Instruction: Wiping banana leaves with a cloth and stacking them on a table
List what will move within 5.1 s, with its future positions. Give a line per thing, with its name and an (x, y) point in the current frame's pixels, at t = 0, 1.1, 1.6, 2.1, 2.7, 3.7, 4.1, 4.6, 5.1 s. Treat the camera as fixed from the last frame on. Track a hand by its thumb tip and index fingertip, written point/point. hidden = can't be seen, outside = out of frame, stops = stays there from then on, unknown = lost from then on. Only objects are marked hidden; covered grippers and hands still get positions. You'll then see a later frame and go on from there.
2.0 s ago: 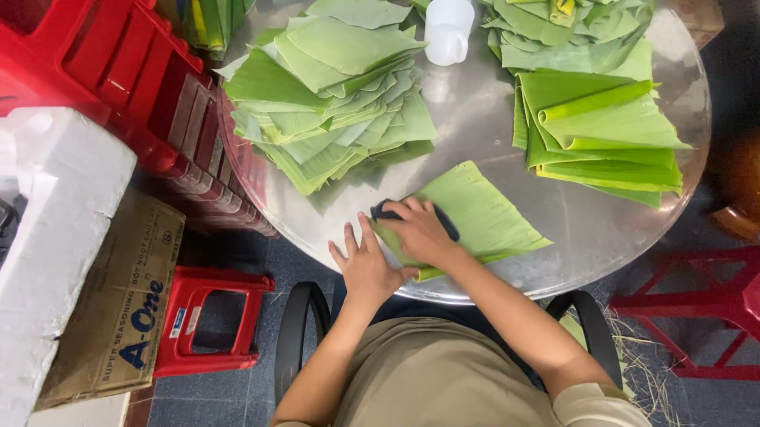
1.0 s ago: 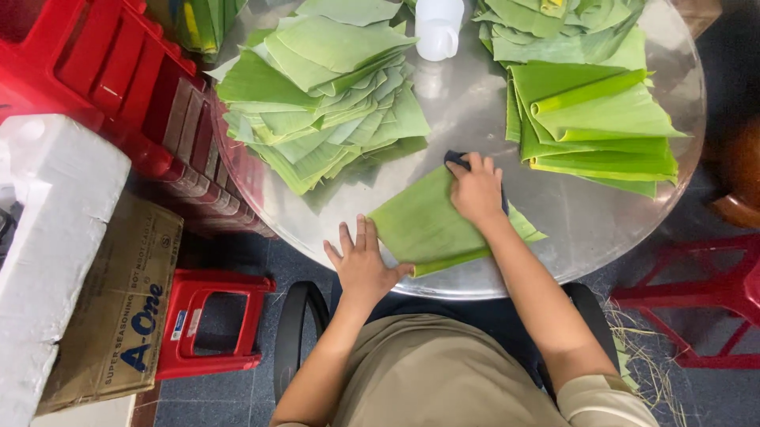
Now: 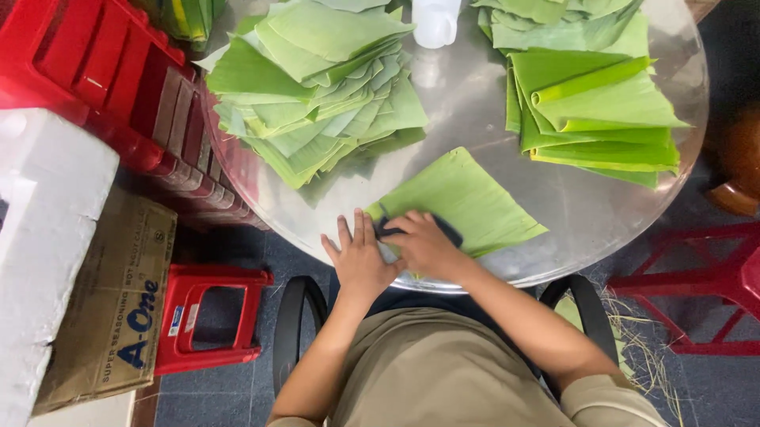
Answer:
dark blue cloth: (423, 230) (490, 209) (500, 193) (426, 230) (458, 274) (434, 235) (423, 242) (424, 247) (509, 219)
left hand: (408, 263)/(365, 216) (416, 271)/(366, 217) (416, 268)/(368, 214) (408, 263)/(371, 204) (405, 264)/(369, 204) (423, 291)/(376, 224) (413, 286)/(373, 225) (410, 285)/(374, 224) (426, 295)/(374, 224)
right hand: (404, 250)/(384, 244) (465, 217)/(450, 200) (483, 198)/(467, 189) (409, 250)/(389, 239) (435, 291)/(423, 296) (420, 246)/(411, 230) (401, 254)/(388, 237) (404, 250)/(402, 237) (477, 224)/(474, 207)

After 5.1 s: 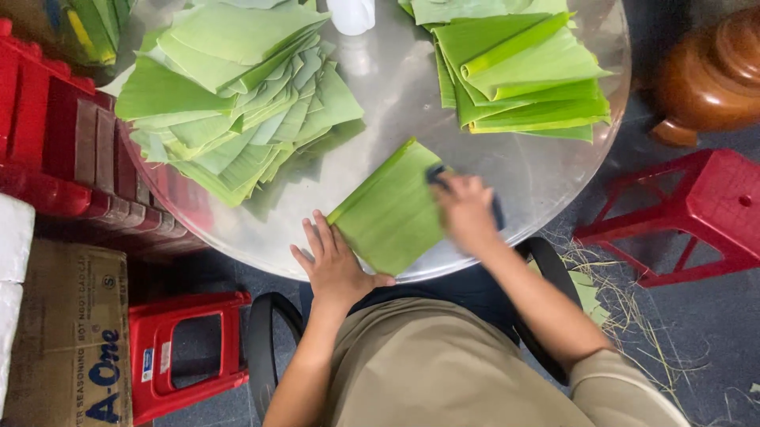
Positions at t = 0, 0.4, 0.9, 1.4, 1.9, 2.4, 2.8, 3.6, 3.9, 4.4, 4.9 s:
dark blue cloth: (465, 196) (434, 227) (404, 241) (365, 189) (393, 230) (458, 240) (570, 218) (527, 204) stops
banana leaf piece with yellow edge: (404, 206) (409, 205) (401, 205) (387, 207) (394, 200) (406, 205) (414, 201) (427, 195) (406, 201) (400, 210) (396, 207)
left hand: (396, 287)/(331, 226) (394, 286)/(334, 226) (394, 287)/(335, 225) (391, 286)/(332, 221) (391, 286)/(331, 222) (399, 288)/(371, 228) (387, 274)/(399, 258) (326, 201)/(332, 199) (338, 199)/(337, 195) (334, 208)/(329, 203) (378, 280)/(348, 221)
right hand: (436, 206)/(430, 189) (420, 245)/(405, 232) (389, 259)/(370, 251) (355, 206)/(335, 196) (378, 264)/(358, 243) (461, 222)/(448, 211) (610, 200)/(587, 169) (430, 239)/(425, 242) (412, 257)/(418, 263) (399, 290)/(395, 283) (390, 283)/(381, 272)

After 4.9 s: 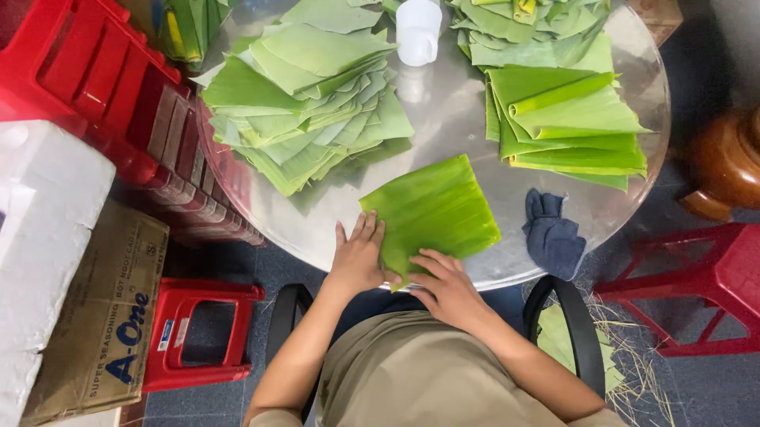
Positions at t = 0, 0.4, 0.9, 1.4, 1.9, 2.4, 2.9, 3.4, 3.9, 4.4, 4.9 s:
dark blue cloth: (552, 235) (552, 235) (552, 235) (552, 235) (515, 208) (418, 180) (405, 222) (420, 254) (452, 197) (458, 166) (468, 200)
left hand: (403, 284)/(382, 224) (401, 283)/(383, 213) (399, 282)/(384, 211) (400, 282)/(384, 210) (400, 281)/(375, 199) (393, 277)/(368, 192) (392, 279)/(365, 194) (394, 266)/(369, 197) (392, 277)/(371, 195) (392, 278)/(368, 194) (393, 276)/(375, 196)
right hand: (413, 289)/(406, 277) (427, 254)/(425, 242) (436, 141)/(441, 134) (470, 176)/(474, 162) (500, 205)/(499, 191) (410, 194)/(399, 177) (379, 236)/(368, 216) (417, 263)/(404, 259) (430, 199)/(422, 186) (435, 170)/(435, 154) (449, 210)/(446, 192)

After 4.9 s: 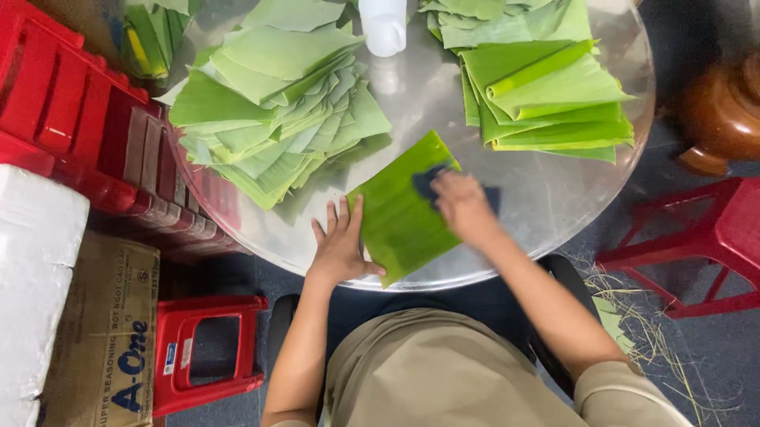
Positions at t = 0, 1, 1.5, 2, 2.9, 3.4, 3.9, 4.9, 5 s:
dark blue cloth: (455, 190) (532, 183) (543, 178) (535, 172) (526, 183) (403, 228) (385, 239) (394, 220) (392, 225)
banana leaf piece with yellow edge: (406, 209) (484, 118) (554, 75) (548, 70) stops
ribbed banana leaf piece: (286, 51) (286, 51) (286, 51) (291, 45) (406, 199) (382, 202) stops
left hand: (386, 276)/(359, 197) (402, 135)/(405, 122) (492, 86)/(474, 58) (347, 58)/(340, 53) (408, 284)/(400, 270) (408, 240)/(393, 195) (371, 212)/(361, 208) (389, 251)/(384, 230) (375, 239)/(383, 229)
right hand: (437, 201)/(433, 184) (514, 190)/(516, 180) (513, 188)/(514, 176) (512, 185)/(513, 173) (527, 173)/(529, 165) (412, 210)/(408, 204) (399, 248)/(408, 232) (429, 215)/(423, 195) (426, 218)/(422, 184)

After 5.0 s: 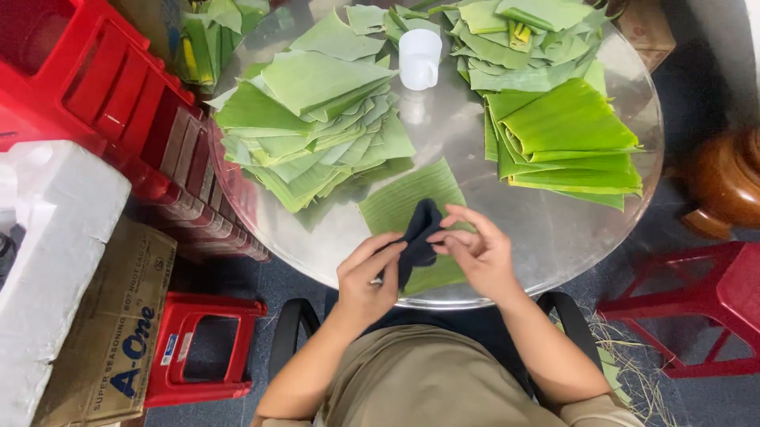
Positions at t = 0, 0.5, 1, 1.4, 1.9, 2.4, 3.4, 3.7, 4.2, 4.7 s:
dark blue cloth: (417, 241) (412, 253) (430, 207) (409, 244) (405, 239) (386, 224) (416, 201) (422, 196) (384, 237) (399, 249)
ribbed banana leaf piece: (414, 218) (414, 218) (414, 218) (414, 218) (416, 208) (410, 195) (402, 201) (399, 205) (411, 204) (421, 211)
left hand: (398, 252)/(408, 244) (378, 243)/(396, 244) (399, 196)/(416, 194) (373, 230)/(382, 221) (383, 246)/(365, 204) (383, 253)/(355, 190) (382, 255)/(358, 194) (383, 253)/(352, 191) (382, 263)/(351, 191) (391, 277)/(362, 202)
right hand: (446, 240)/(445, 208) (436, 255)/(464, 257) (432, 220)/(438, 194) (411, 230)/(412, 215) (393, 236)/(390, 218) (369, 213)/(365, 205) (405, 192)/(403, 185) (408, 187)/(406, 176) (378, 245)/(376, 239) (390, 261)/(390, 252)

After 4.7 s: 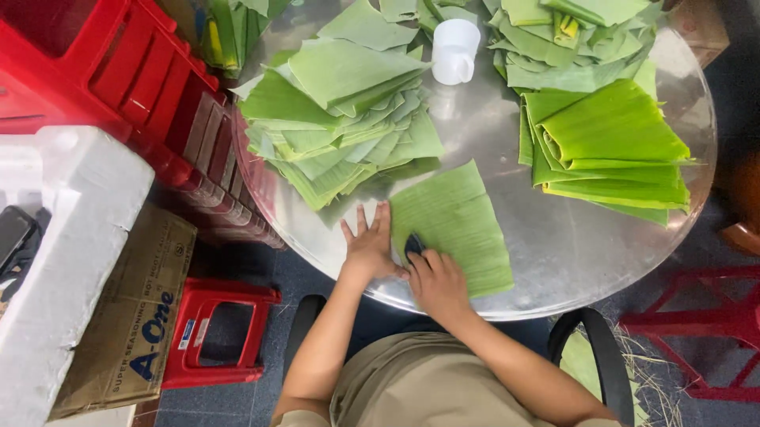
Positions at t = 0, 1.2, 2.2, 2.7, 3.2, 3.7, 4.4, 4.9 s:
dark blue cloth: (419, 256) (476, 211) (459, 180) (473, 193) (484, 236) (458, 249) (620, 271) (587, 264)
ribbed banana leaf piece: (452, 230) (444, 234) (440, 236) (440, 239) (440, 232) (438, 231) (448, 238) (475, 253)
left hand: (409, 284)/(383, 204) (421, 300)/(408, 267) (419, 307)/(406, 268) (416, 306)/(406, 268) (416, 304)/(406, 269) (417, 304)/(406, 271) (411, 303)/(429, 297) (390, 198)/(394, 195)
right hand: (410, 268)/(410, 258) (462, 202)/(461, 198) (444, 177)/(441, 174) (456, 182)/(455, 178) (471, 229)/(474, 230) (451, 251)/(447, 244) (648, 256)/(637, 227) (601, 242)/(605, 221)

